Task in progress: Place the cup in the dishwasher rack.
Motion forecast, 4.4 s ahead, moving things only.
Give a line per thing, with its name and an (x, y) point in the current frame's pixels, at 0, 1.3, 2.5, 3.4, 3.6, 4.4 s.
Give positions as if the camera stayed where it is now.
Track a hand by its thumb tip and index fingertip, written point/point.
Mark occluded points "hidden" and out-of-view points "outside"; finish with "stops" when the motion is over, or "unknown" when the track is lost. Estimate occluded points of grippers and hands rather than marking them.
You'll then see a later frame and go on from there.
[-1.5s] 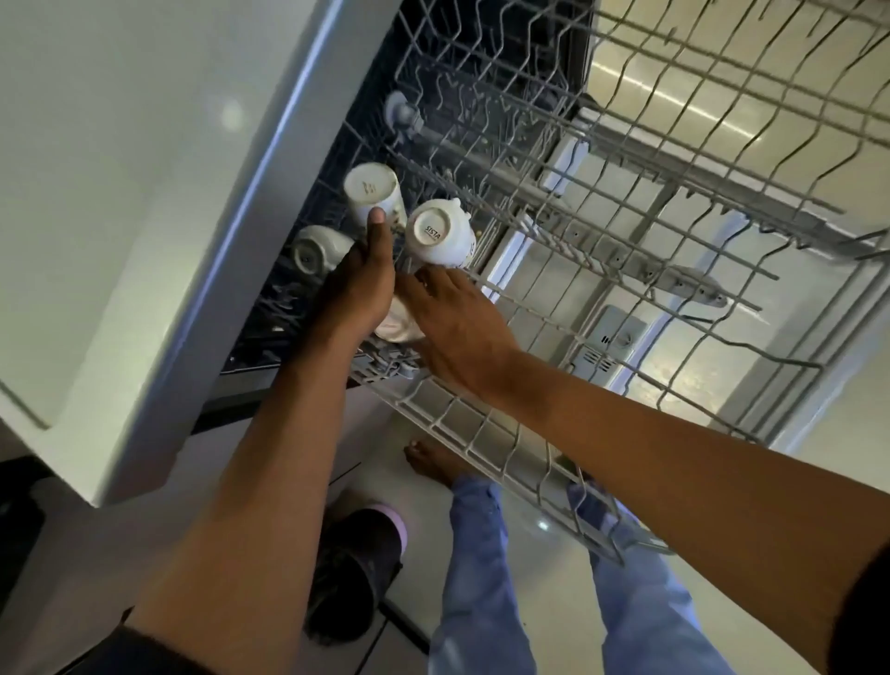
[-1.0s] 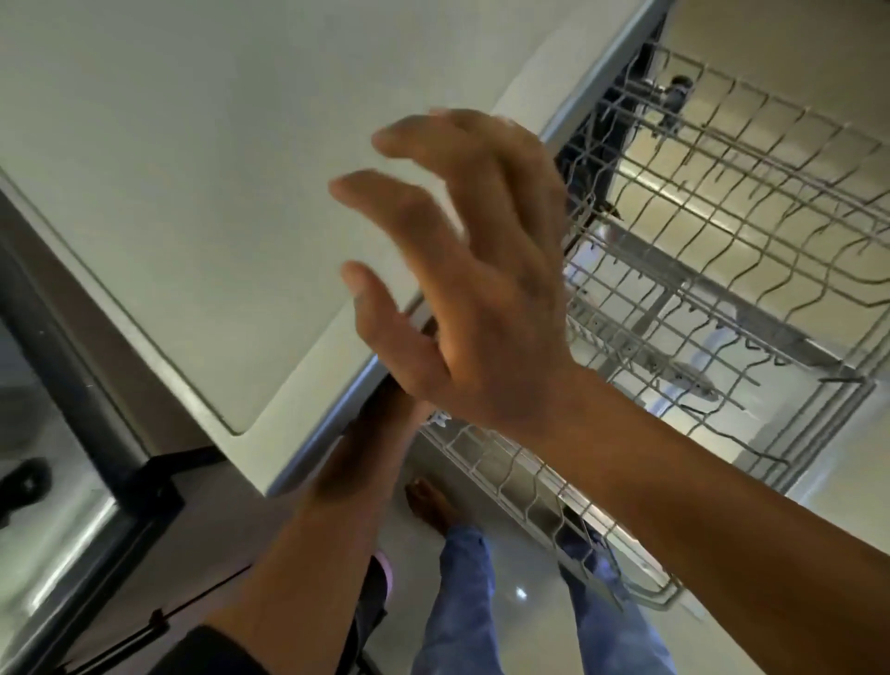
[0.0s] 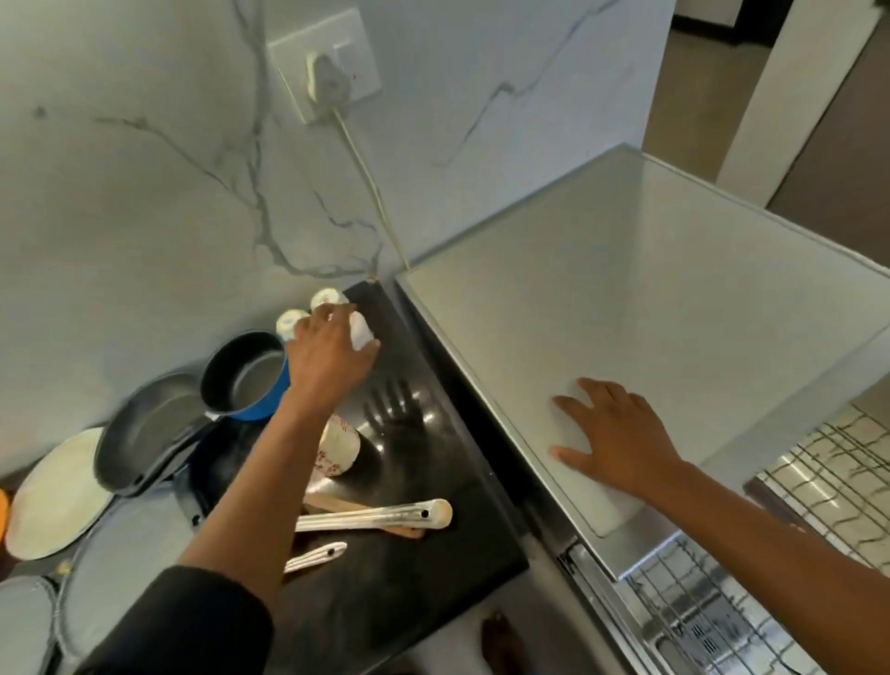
round white teacup: (356, 330) (682, 397) (699, 534) (699, 543) stops
left hand: (376, 344)/(350, 307) (712, 411)/(673, 360) (689, 610)/(666, 563) (706, 602)/(690, 565) (751, 661)/(749, 609) (346, 326)/(316, 296)
right hand: (549, 445)/(557, 391) (647, 458)/(697, 375) (683, 557)/(704, 517) (761, 489)/(777, 453) (700, 451)/(695, 415) (601, 460)/(602, 435)

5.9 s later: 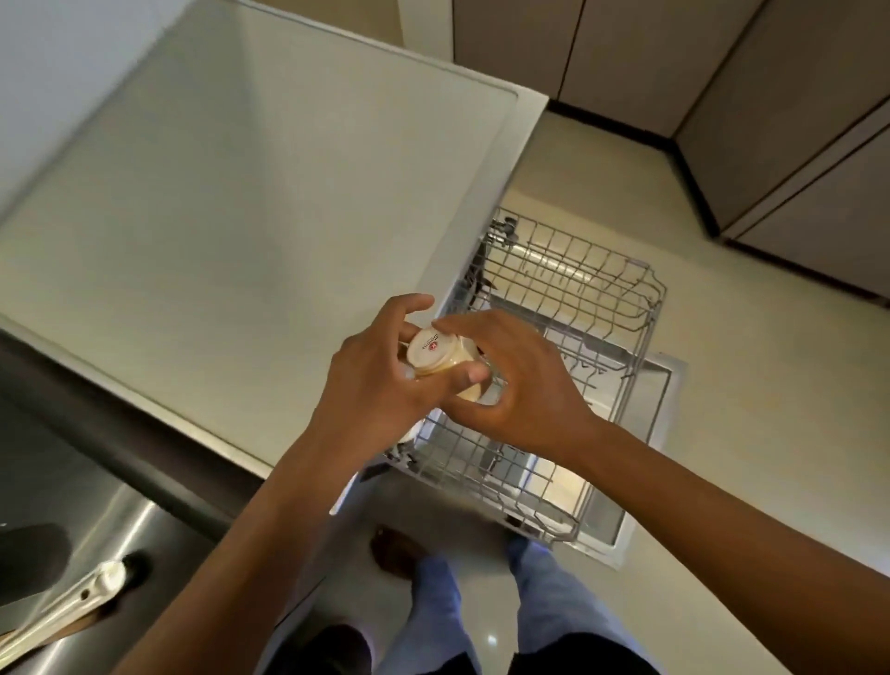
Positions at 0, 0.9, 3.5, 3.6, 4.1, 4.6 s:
white cup with orange pattern: (445, 359) (491, 414) stops
white patterned teacup: hidden hidden outside (95, 386) (497, 419) (438, 435)
left hand: (481, 368)/(436, 295) (484, 462)/(461, 436) outside (137, 392)/(129, 311) (533, 440)/(483, 374) (473, 470)/(462, 433)
right hand: (436, 387)/(445, 323) (494, 440)/(496, 409) (442, 456)/(446, 438) (450, 418)/(447, 395) (507, 465)/(481, 386) (448, 466)/(432, 429)

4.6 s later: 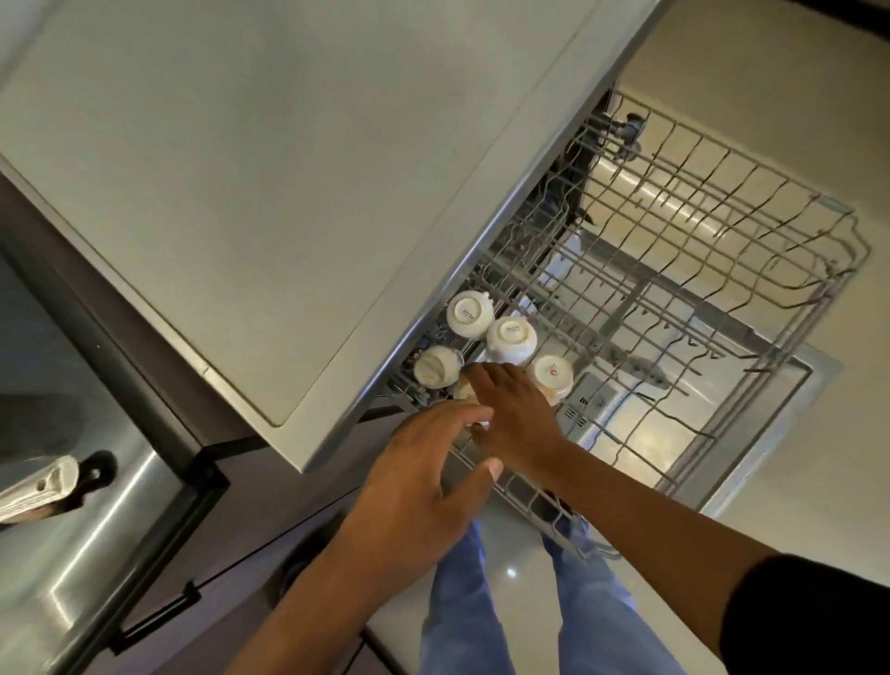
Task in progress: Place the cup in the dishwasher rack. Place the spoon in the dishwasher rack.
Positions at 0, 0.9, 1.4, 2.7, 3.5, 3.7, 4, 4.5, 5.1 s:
tall cream mug with red flowers: outside outside outside (496, 388) (511, 438) (512, 441) (516, 442) (523, 438) (523, 438)
left hand: (492, 459)/(491, 406) (434, 527)/(458, 438) outside (461, 422)/(453, 309) (514, 468)/(496, 394) (515, 456)/(495, 391) (512, 441)/(496, 383) (344, 360)/(312, 260) outside
right hand: (476, 431)/(466, 384) (490, 424)/(474, 385) outside (459, 457)/(508, 341) (519, 472)/(519, 406) (518, 470)/(520, 405) (531, 481)/(515, 400) (348, 341)/(356, 294) outside

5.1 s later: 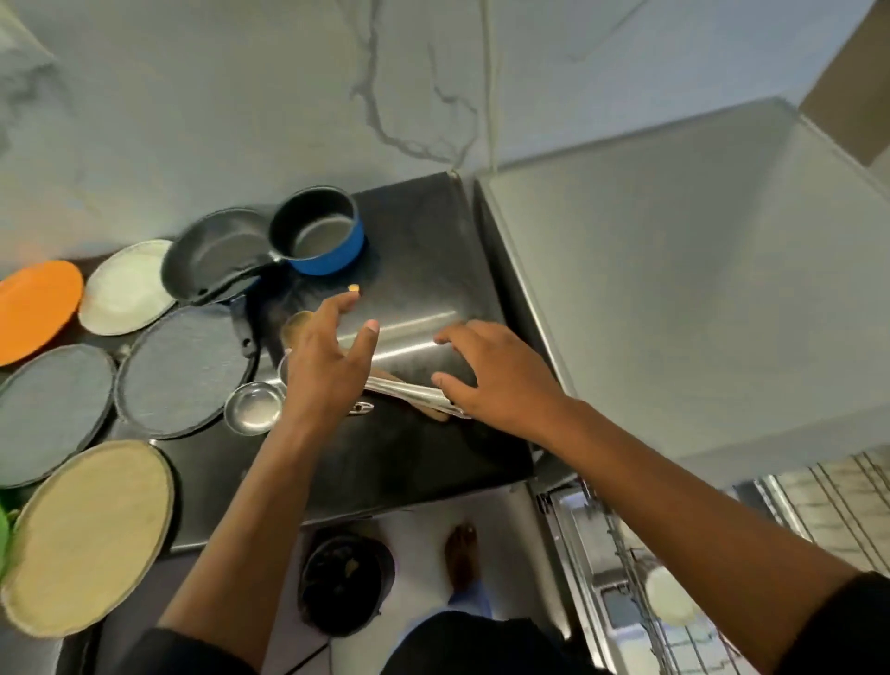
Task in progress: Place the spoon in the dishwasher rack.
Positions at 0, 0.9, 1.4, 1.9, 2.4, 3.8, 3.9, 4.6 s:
long steel ladle: (389, 387) (369, 359) (572, 331) outside outside outside outside (884, 453)
left hand: (372, 322)/(357, 294) (290, 323)/(274, 302) (545, 289)/(552, 276) outside outside (809, 482)/(853, 435) (807, 481)/(853, 434) (783, 474)/(852, 434)
right hand: (435, 376)/(438, 338) (387, 373)/(392, 362) (567, 362)/(582, 360) outside outside outside outside (886, 459)/outside

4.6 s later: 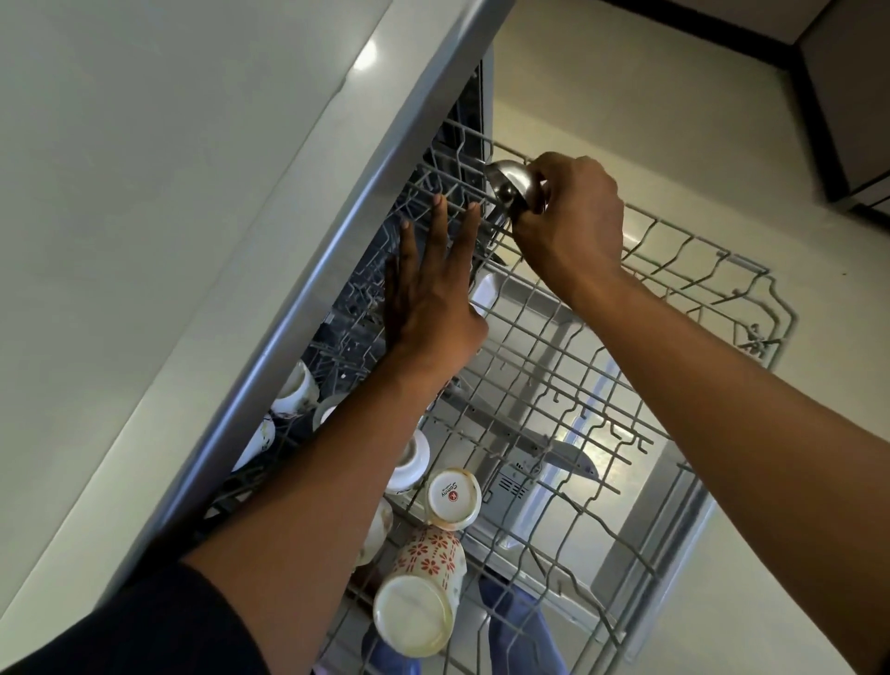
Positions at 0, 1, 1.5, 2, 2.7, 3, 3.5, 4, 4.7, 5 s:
wooden spoon: outside outside outside outside outside hidden hidden outside (581, 233) (551, 251)
left hand: (459, 311)/(468, 202) (375, 535)/(359, 441) unknown
right hand: (522, 202)/(520, 181) (405, 499)/(398, 443) outside unknown

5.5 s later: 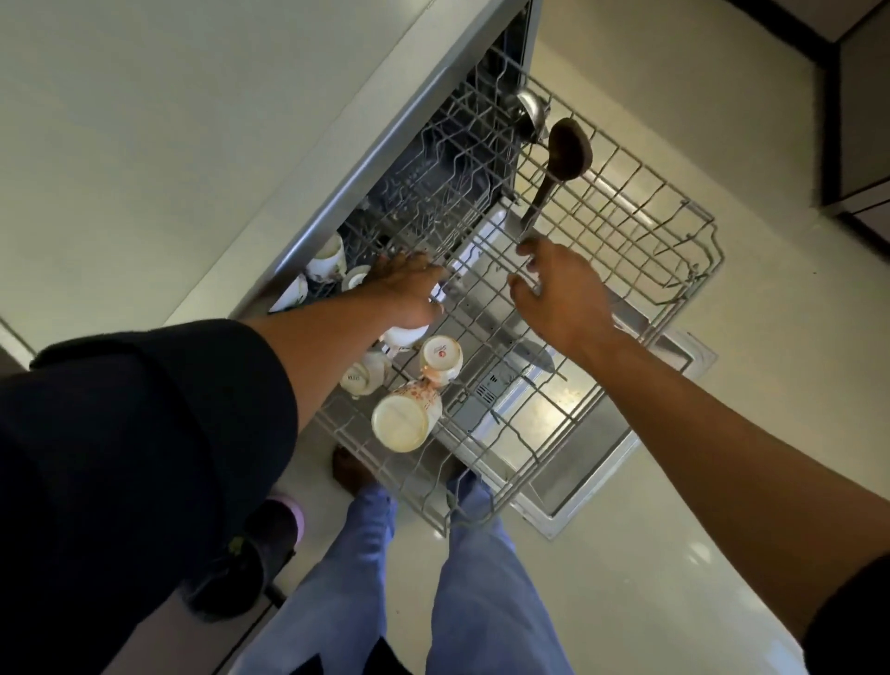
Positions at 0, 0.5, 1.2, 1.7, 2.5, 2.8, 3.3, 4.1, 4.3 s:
steel serving spoon: outside outside outside outside outside (380, 233) (690, 170) (665, 142) (679, 144)
left hand: (440, 306)/(442, 267) (434, 257)/(434, 209) outside outside outside (166, 254)/(139, 138) (471, 305)/(486, 267) (528, 249)/(511, 210) (524, 266)/(506, 223)
right hand: (513, 274)/(521, 246) (343, 96)/(389, 109) outside outside outside (423, 242)/(428, 224) (667, 199)/(687, 155) (640, 164)/(663, 145) (650, 169)/(672, 150)

